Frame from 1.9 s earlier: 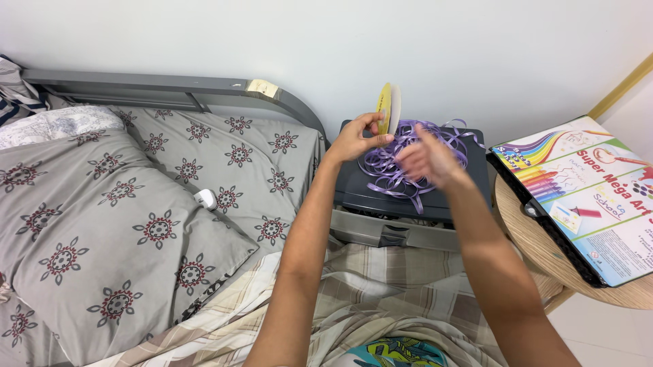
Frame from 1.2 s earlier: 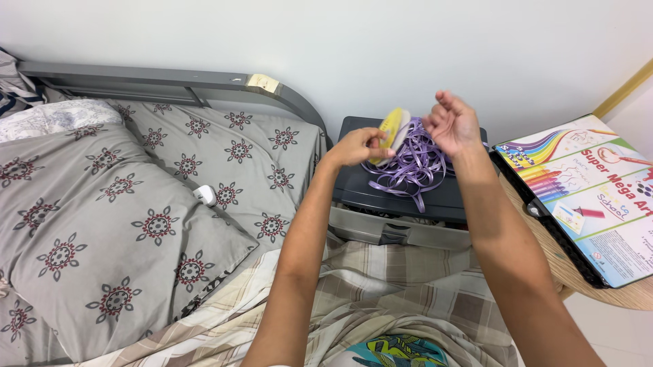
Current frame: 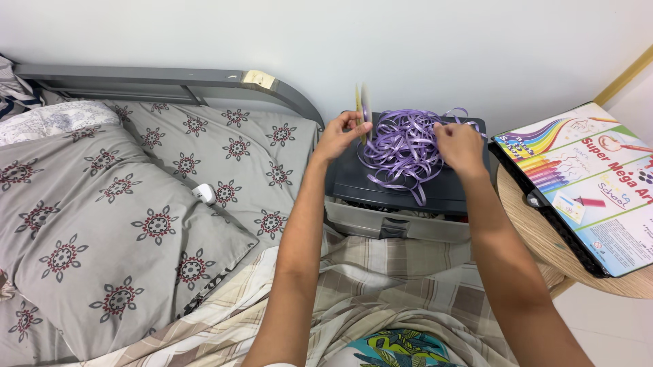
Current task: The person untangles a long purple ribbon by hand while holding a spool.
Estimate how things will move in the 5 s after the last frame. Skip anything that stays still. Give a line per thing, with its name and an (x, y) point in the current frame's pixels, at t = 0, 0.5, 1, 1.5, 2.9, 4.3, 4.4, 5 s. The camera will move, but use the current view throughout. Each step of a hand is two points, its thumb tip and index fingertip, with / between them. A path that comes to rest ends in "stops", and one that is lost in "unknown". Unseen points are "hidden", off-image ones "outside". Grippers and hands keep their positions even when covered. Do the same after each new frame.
yellow and white ribbon spool: (363, 112) (377, 125) (379, 136) (378, 119) (361, 135) (365, 117) (373, 131) (344, 117)
long tangled purple ribbon: (407, 149) (424, 144) (426, 147) (425, 147) (408, 151) (419, 144) stops
left hand: (367, 125)/(364, 117) (368, 145)/(368, 127) (385, 129)/(369, 141) (382, 152)/(374, 122) (371, 147)/(352, 144) (363, 116)/(360, 130) (360, 123)/(368, 132) (334, 112)/(339, 121)
right hand: (435, 126)/(438, 133) (383, 127)/(376, 135) (382, 141)/(379, 135) (420, 109)/(395, 131) (432, 113)/(420, 120) (380, 158)/(376, 159) (389, 157)/(379, 160) (389, 163)/(387, 171)

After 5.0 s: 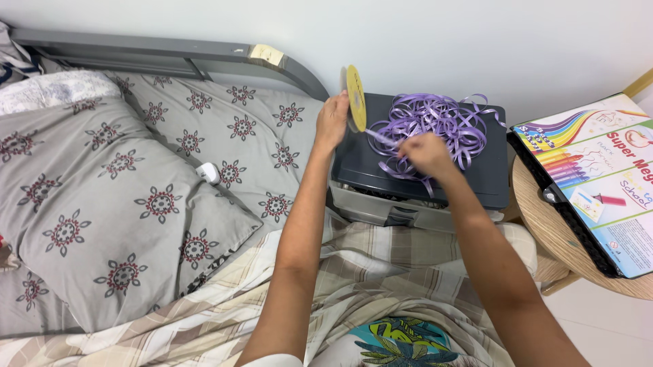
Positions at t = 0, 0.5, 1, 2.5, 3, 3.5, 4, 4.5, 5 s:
yellow and white ribbon spool: (354, 99) (368, 100) (391, 126) (386, 120) (364, 102) (378, 107) (370, 108) (367, 112) (360, 96)
left hand: (345, 93)/(348, 103) (366, 109)/(364, 107) (386, 143)/(380, 130) (388, 135)/(370, 132) (366, 102)/(356, 113) (365, 99)/(367, 111) (372, 110)/(359, 124) (368, 111)/(356, 129) (370, 107)/(359, 105)
right hand: (399, 150)/(396, 157) (393, 115)/(383, 144) (420, 88)/(412, 94) (410, 90)/(392, 106) (385, 148)/(385, 153) (393, 109)/(372, 133) (404, 118)/(395, 116) (407, 127)/(404, 132) (413, 122)/(410, 133)

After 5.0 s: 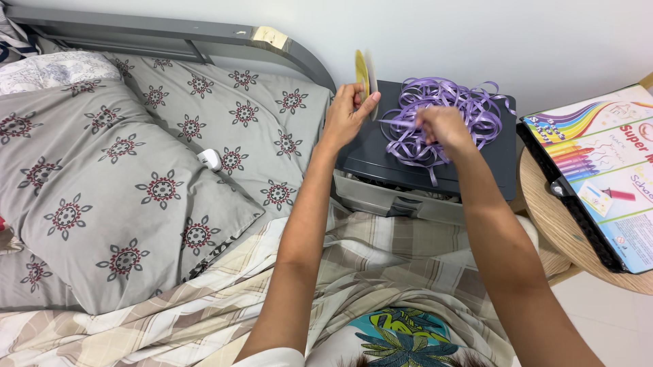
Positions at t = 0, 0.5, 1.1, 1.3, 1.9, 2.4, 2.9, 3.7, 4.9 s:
yellow and white ribbon spool: (366, 84) (378, 82) (384, 114) (378, 108) (381, 124) (362, 88) (375, 99) (378, 103) (372, 106)
left hand: (377, 96)/(365, 93) (386, 102)/(378, 86) (389, 131)/(376, 123) (387, 124)/(369, 121) (388, 131)/(371, 136) (369, 100)/(360, 96) (381, 133)/(371, 101) (376, 126)/(377, 108) (363, 100)/(359, 120)
right hand: (420, 111)/(417, 123) (395, 100)/(385, 127) (439, 69)/(432, 71) (427, 83)/(420, 91) (454, 67)/(442, 78) (430, 104)/(426, 121) (395, 100)/(394, 115) (389, 131)/(390, 106) (401, 109)/(358, 132)

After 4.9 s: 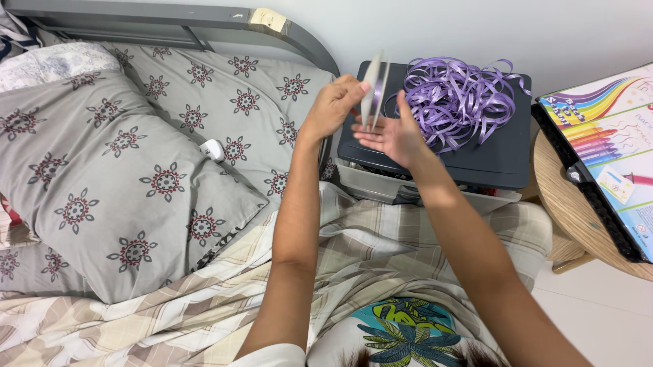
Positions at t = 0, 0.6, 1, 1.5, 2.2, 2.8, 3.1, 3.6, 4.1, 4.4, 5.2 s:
yellow and white ribbon spool: (375, 91) (366, 93) (366, 108) (355, 105) (355, 72) (361, 74) (354, 71) (372, 93) (366, 83) (372, 98) (359, 71)
long tangled purple ribbon: (457, 101) (454, 99) (453, 105) (443, 105) (447, 108) (457, 101) stops
left hand: (365, 84)/(362, 105) (367, 86)/(354, 106) (372, 101)/(352, 122) (366, 104)/(343, 117) (361, 84)/(351, 76) (362, 96)/(360, 78) (361, 91)/(352, 74) (365, 108)/(368, 96) (360, 95)/(363, 87) (364, 103)/(369, 100) (359, 83)/(356, 75)
right hand: (408, 93)/(362, 118) (400, 115)/(396, 117) (440, 68)/(422, 74) (479, 62)/(461, 70) (422, 81)/(425, 86) (384, 101)/(374, 118) (390, 102)/(379, 147) (375, 100)/(364, 110) (373, 103)/(363, 98) (370, 107)/(370, 105) (389, 100)/(379, 111)

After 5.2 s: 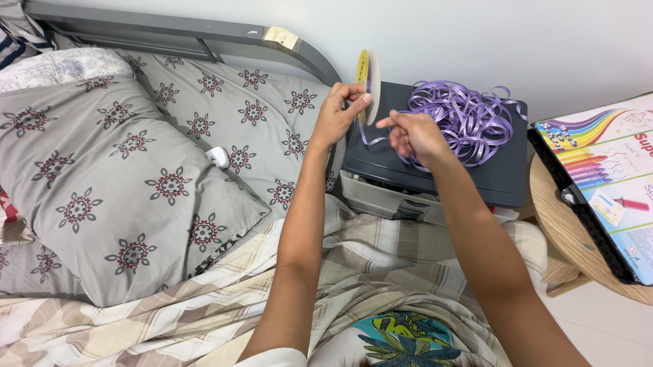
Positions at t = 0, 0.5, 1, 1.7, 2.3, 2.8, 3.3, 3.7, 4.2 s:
yellow and white ribbon spool: (368, 88) (378, 125) (387, 111) (373, 124) (349, 86) (363, 84) (365, 90) (378, 106) (367, 111)
long tangled purple ribbon: (458, 121) (460, 125) (461, 120) (445, 124) (444, 127) (456, 124) (457, 127) (460, 126) (464, 125)
left hand: (368, 98)/(365, 91) (378, 134)/(372, 131) (380, 101)/(383, 112) (368, 117)/(364, 124) (362, 94)/(347, 91) (362, 106)/(361, 90) (363, 107)/(364, 95) (370, 117)/(375, 110) (375, 118)/(357, 126)
right hand: (395, 116)/(385, 126) (398, 87)/(386, 92) (395, 120)/(389, 126) (442, 93)/(436, 92) (468, 93)/(480, 100) (389, 108)/(361, 130) (389, 123)/(381, 138) (380, 113)/(374, 134) (429, 88)/(422, 95)

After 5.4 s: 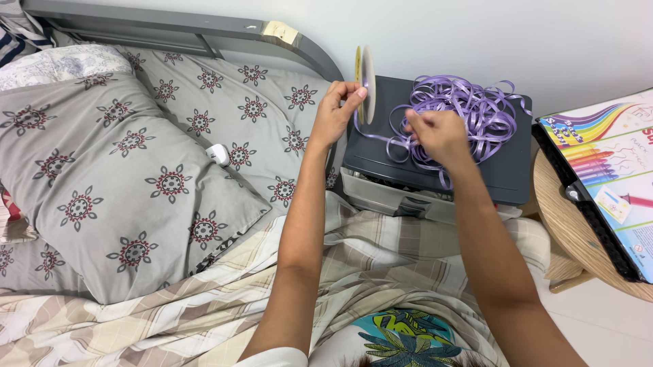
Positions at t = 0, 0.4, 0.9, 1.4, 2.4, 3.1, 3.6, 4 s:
yellow and white ribbon spool: (364, 86) (388, 123) (375, 102) (358, 93) (390, 107) (389, 101) (383, 99) (386, 120)
left hand: (364, 92)/(363, 93) (386, 137)/(381, 130) (356, 97)/(365, 107) (352, 87)/(352, 101) (392, 132)/(383, 112) (386, 116)/(380, 106) (380, 124)/(378, 101) (375, 142)/(378, 122)
right hand: (409, 113)/(410, 129) (399, 83)/(387, 93) (388, 131)/(384, 139) (379, 162)/(372, 161) (399, 120)/(394, 112) (389, 125)/(393, 103) (389, 121)/(390, 104) (414, 76)/(381, 95)

